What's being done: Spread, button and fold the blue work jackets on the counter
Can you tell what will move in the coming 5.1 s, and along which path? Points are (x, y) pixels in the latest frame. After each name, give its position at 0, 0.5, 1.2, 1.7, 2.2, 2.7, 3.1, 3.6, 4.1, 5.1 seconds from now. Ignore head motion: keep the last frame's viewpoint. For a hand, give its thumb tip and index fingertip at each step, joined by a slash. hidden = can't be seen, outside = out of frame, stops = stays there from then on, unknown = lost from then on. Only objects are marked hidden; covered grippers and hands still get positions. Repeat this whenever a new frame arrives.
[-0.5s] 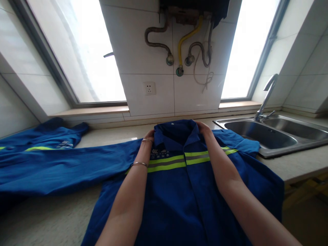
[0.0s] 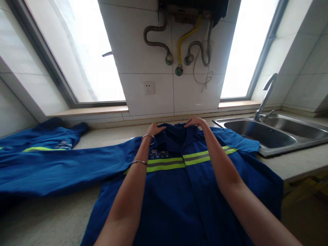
left hand: (165, 128)/(161, 132) (162, 128)/(166, 126) (160, 128)/(159, 129) (166, 132)/(168, 131) (160, 133)/(164, 129) (164, 124)/(163, 127) (166, 128)/(166, 131) (168, 132)/(168, 127) (169, 130)/(165, 126) (180, 137)/(177, 139)
right hand: (185, 126)/(185, 125) (188, 124)/(185, 123) (194, 121)/(191, 121) (184, 127)/(185, 129) (188, 126)/(186, 130) (183, 120)/(184, 123) (184, 126)/(185, 126) (186, 123)/(186, 122) (180, 130)/(183, 128) (190, 134)/(186, 133)

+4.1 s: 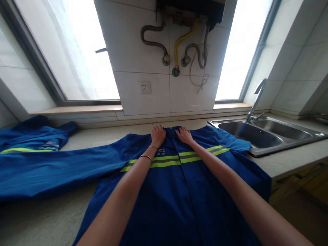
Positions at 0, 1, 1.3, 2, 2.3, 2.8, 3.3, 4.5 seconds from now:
left hand: (165, 131)/(161, 127) (176, 138)/(174, 140) (176, 139)/(176, 137) (173, 145)/(169, 145) (172, 150)/(168, 147) (188, 139)/(181, 149) (187, 142)/(185, 138) (177, 141)/(176, 137)
right hand: (177, 131)/(179, 129) (187, 135)/(182, 134) (180, 138)/(178, 136) (192, 138)/(190, 137) (191, 140)/(188, 140) (187, 130)/(188, 131) (188, 130)/(187, 127) (170, 129)/(170, 129)

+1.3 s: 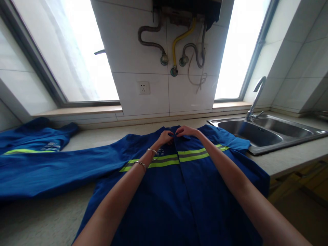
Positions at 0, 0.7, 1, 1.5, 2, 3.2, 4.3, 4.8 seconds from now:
left hand: (175, 138)/(175, 136) (171, 145)/(167, 144) (170, 149)/(167, 147) (186, 139)/(180, 148) (185, 142)/(183, 137) (176, 141)/(175, 136) (158, 132)/(161, 130) (164, 139)/(159, 133)
right hand: (178, 137)/(176, 136) (191, 137)/(189, 136) (189, 139)/(186, 139) (185, 129)/(187, 130) (186, 129)/(185, 126) (168, 128)/(169, 128) (160, 129)/(160, 130) (163, 127)/(164, 126)

